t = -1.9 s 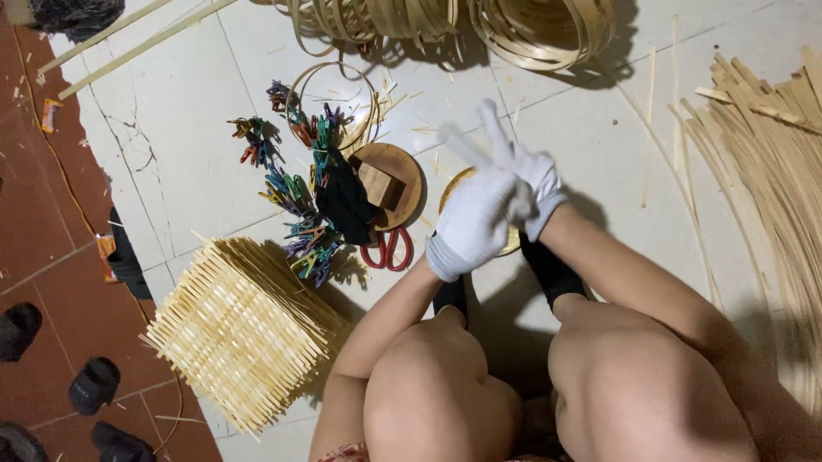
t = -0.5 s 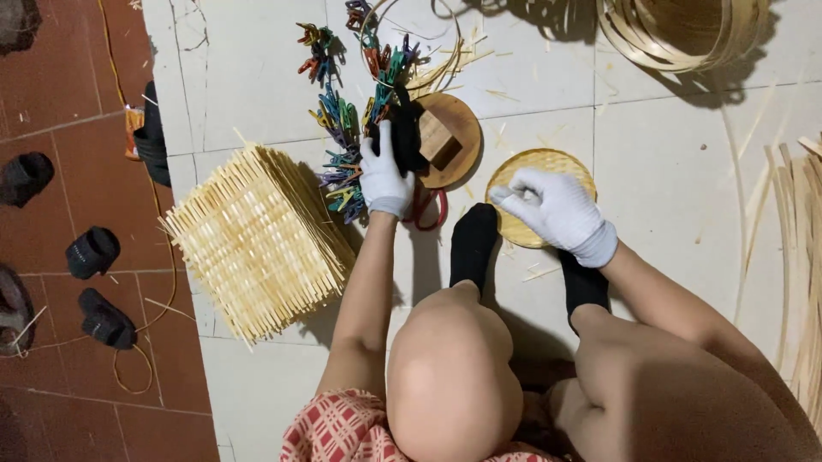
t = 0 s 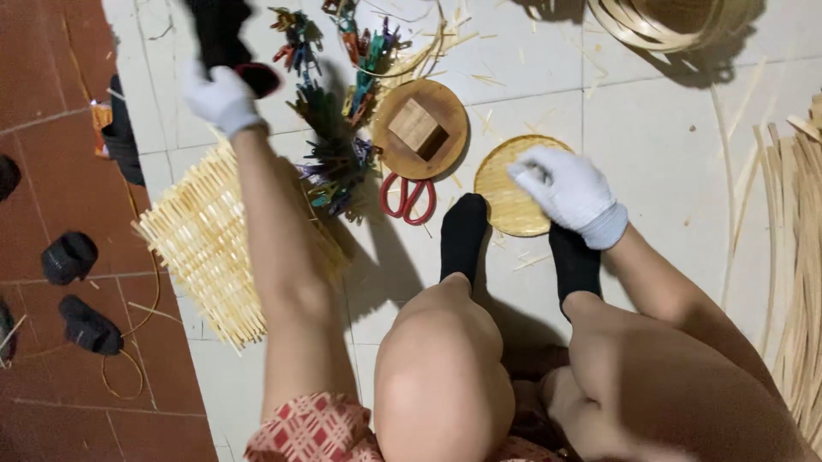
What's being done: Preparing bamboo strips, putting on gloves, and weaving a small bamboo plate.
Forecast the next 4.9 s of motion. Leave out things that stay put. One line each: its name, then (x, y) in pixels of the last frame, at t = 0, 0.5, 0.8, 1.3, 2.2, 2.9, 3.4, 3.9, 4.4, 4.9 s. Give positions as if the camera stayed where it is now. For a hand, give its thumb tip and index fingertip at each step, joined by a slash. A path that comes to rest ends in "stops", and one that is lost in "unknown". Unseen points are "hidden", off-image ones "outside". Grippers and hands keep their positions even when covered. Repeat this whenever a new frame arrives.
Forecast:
black gloves: (221, 32) (305, 70) stops
round woven bamboo plate: (524, 185) (528, 184) (529, 178) (525, 175) (533, 169) (542, 122) (518, 164) (587, 138) (613, 126) (605, 124)
left hand: (225, 68)/(217, 50) (444, 101)/(450, 89) (496, 147)/(495, 136) (497, 140)/(497, 134) (485, 158)/(482, 149) (493, 137)/(484, 134) (479, 171)/(469, 166) (563, 95)/(560, 85) (591, 82)/(583, 79) (588, 86)/(579, 81)
right hand: (511, 175)/(520, 174) (553, 140)/(555, 129) (582, 147)/(576, 147) (577, 151)/(581, 145) (588, 134)/(582, 137) (588, 145)/(591, 144) (736, 118)/(740, 114) unknown

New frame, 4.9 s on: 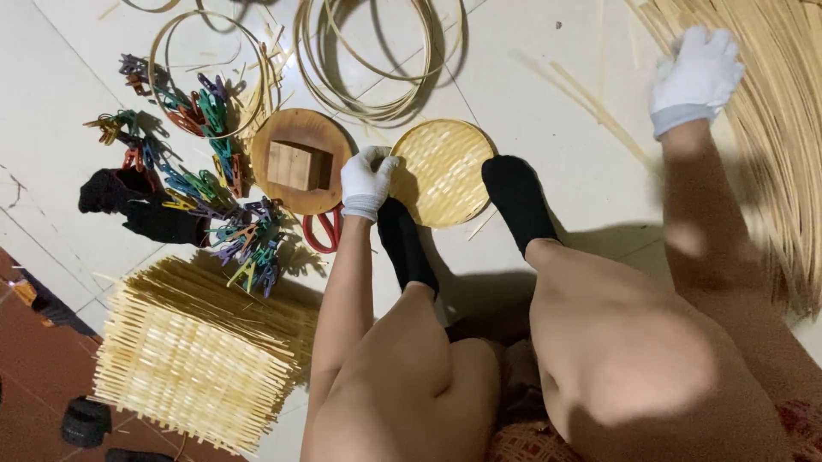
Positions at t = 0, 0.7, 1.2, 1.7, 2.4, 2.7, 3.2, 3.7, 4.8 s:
round woven bamboo plate: (441, 173) (460, 169) (462, 170) (462, 173) (457, 172) (456, 171) (444, 169) stops
long thin bamboo rim strip: hidden (660, 147) (530, 92) (527, 96) (501, 124) (494, 123) (468, 117) stops
left hand: (396, 160)/(389, 155) (414, 149)/(409, 142) (415, 150)/(413, 135) (424, 144)/(419, 135) (420, 140)/(417, 136) (421, 139)/(416, 136) (387, 142)/(377, 131) (232, 150)/(215, 124) (247, 142)/(244, 150)
right hand: (669, 64)/(678, 51) (560, 115)/(550, 107) (488, 111)/(481, 115) (473, 115)/(472, 116) (459, 123)/(459, 118) (463, 121)/(459, 116) (457, 121)/(448, 117) (452, 119)/(448, 114) (452, 118)/(449, 116)

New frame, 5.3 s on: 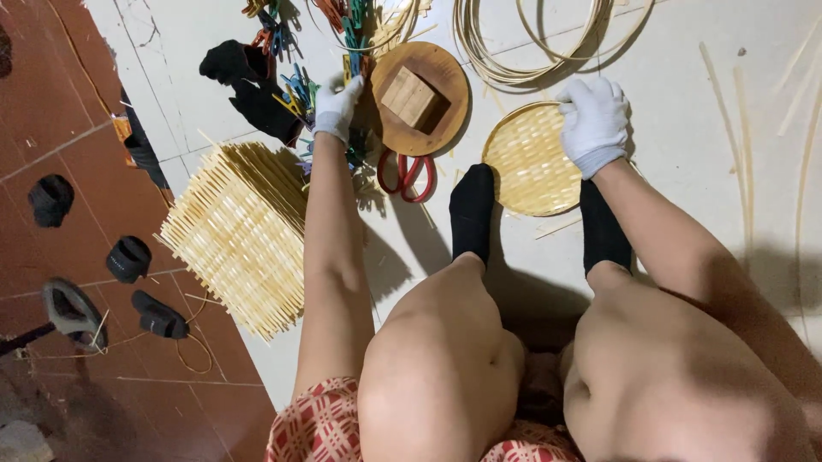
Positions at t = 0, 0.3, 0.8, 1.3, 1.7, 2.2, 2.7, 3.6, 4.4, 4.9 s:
round woven bamboo plate: (541, 158) (540, 158) (544, 158) (544, 157) (541, 158) (543, 161) (541, 162) (542, 167) (579, 136) (581, 144)
long thin bamboo rim strip: (593, 113) (593, 114) (595, 118) (595, 118) (592, 118) (595, 118) (595, 124) (593, 128) (637, 81) (642, 94)
bunch of colorful clothespins: (352, 35) (335, 31) (329, 71) (351, 77) (352, 88) (380, 86) stops
left hand: (360, 79)/(348, 74) (335, 72)/(316, 67) (309, 111)/(294, 107) (341, 107)/(339, 95) (355, 119)/(348, 98) (301, 65)/(282, 64) (270, 77)/(273, 79) (547, 120)/(565, 93) (523, 122)/(515, 112) (522, 144)/(518, 124)
right hand: (565, 106)/(564, 103) (568, 109)/(563, 105) (570, 110)/(567, 104) (572, 106)/(570, 104) (572, 108)/(567, 105) (569, 110)/(568, 109) (571, 110)/(565, 105) (575, 116)/(578, 95) (618, 70)/(626, 68) (601, 92)/(596, 81)

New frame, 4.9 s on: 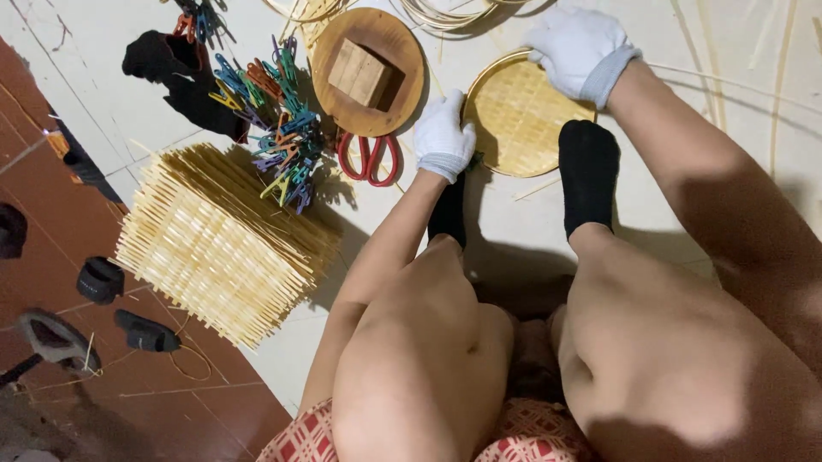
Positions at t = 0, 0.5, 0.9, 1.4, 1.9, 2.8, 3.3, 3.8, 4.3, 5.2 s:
long thin bamboo rim strip: (578, 51) (551, 52) (546, 54) (520, 50) (515, 68) (516, 69) (483, 63) (489, 67) (486, 66) (460, 100)
teal clothespin: (474, 160) (474, 160) (474, 160) (510, 178) (528, 190) (521, 188) (553, 168) (584, 140) (581, 139) (570, 105)
left hand: (470, 125)/(461, 105) (469, 96)/(462, 90) (469, 94)/(467, 90) (479, 86)/(483, 74) (462, 127)/(470, 77) (498, 70)/(496, 66) (468, 88)/(480, 70) (464, 108)/(469, 76) (481, 74)/(477, 70) (466, 92)/(474, 76)
right hand: (537, 57)/(531, 46) (526, 60)/(531, 50) (527, 57)/(534, 54) (528, 50)/(537, 46) (549, 77)/(548, 66) (539, 77)/(547, 64) (553, 57)/(559, 54) (544, 59)/(548, 49) (546, 61)/(541, 52) (552, 58)/(552, 59)

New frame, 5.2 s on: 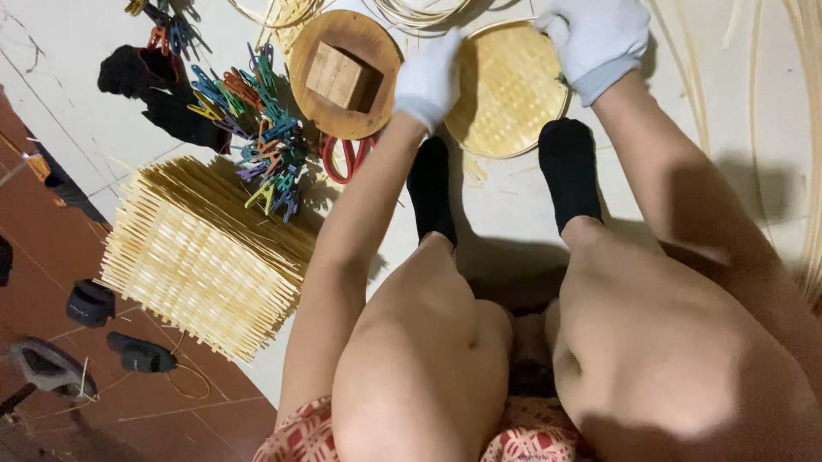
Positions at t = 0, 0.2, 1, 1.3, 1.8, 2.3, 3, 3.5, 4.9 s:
round woven bamboo plate: (506, 90) (510, 112) (512, 119) (506, 115) (511, 121) (510, 119) (510, 119) (508, 122) (502, 117)
long thin bamboo rim strip: (450, 77) (453, 101) (465, 150) (469, 168) (480, 177) (483, 177) (485, 176) (486, 180) hidden
teal clothespin: (564, 80) hidden hidden hidden (553, 66) (558, 76) hidden hidden (515, 67)
left hand: (456, 69)/(463, 52) (454, 99)/(451, 91) (472, 80)/(484, 49) (478, 66)/(483, 55) (465, 91)/(484, 64) (462, 93)/(471, 68) (471, 80)/(472, 67) (472, 78)/(475, 74) (475, 67)/(478, 56)
right hand: (543, 29)/(544, 31) (528, 55)/(534, 49) (524, 67)/(529, 53) (530, 63)/(530, 49) (529, 88)/(555, 47) (546, 91)/(568, 64) (514, 63)/(524, 56) (524, 59)/(534, 57) (530, 60)/(522, 46)

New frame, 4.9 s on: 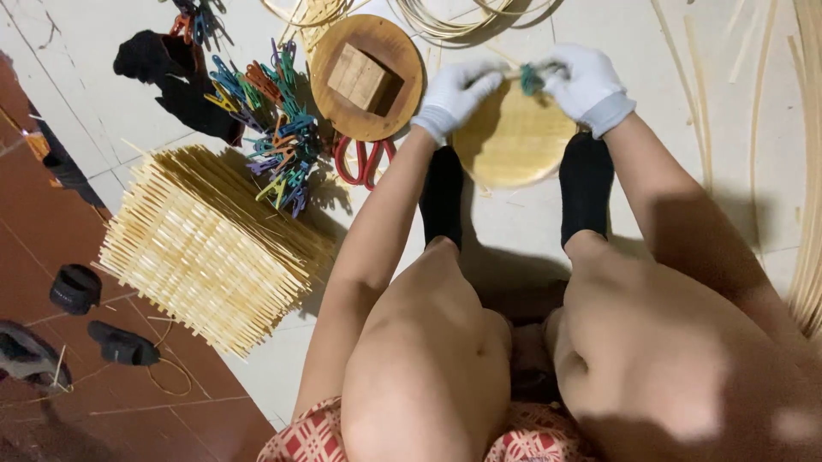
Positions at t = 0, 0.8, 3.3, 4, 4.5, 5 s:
round woven bamboo plate: (512, 126) (544, 138) hidden hidden hidden hidden
bundle of thin bamboo hoops: (460, 12) (460, 12) (460, 12) (460, 12) (429, 9) (307, 30)
teal clothespin: (529, 80) (584, 205) hidden hidden hidden hidden
square woven bamboo mat: (199, 262) (199, 262) outside (545, 64) (590, 52) (635, 40)
left hand: (492, 75)/(495, 66) (485, 112)/(489, 86) (37, 262)/(9, 261) (372, 119)/(363, 89) (437, 54)/(428, 48) (351, 104)/(348, 96)
right hand: (543, 74)/(537, 61) (578, 76)/(569, 60) (525, 145)/(507, 76) (613, 93)/(627, 43) unknown

